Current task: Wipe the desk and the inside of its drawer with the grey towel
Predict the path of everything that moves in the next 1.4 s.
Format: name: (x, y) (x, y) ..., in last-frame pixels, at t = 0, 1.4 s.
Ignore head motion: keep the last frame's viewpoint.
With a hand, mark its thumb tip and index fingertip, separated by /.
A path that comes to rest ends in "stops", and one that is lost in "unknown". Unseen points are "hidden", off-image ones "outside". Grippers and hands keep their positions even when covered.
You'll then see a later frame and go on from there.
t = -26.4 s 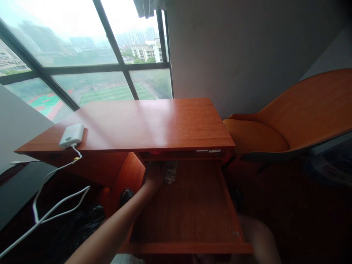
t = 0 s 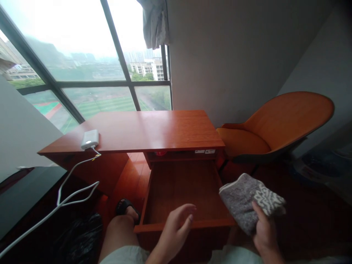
grey patterned towel: (250, 201) (223, 192)
left hand: (191, 218)/(193, 210) (144, 217)/(145, 213)
right hand: (258, 201)/(263, 196) (221, 184)/(219, 178)

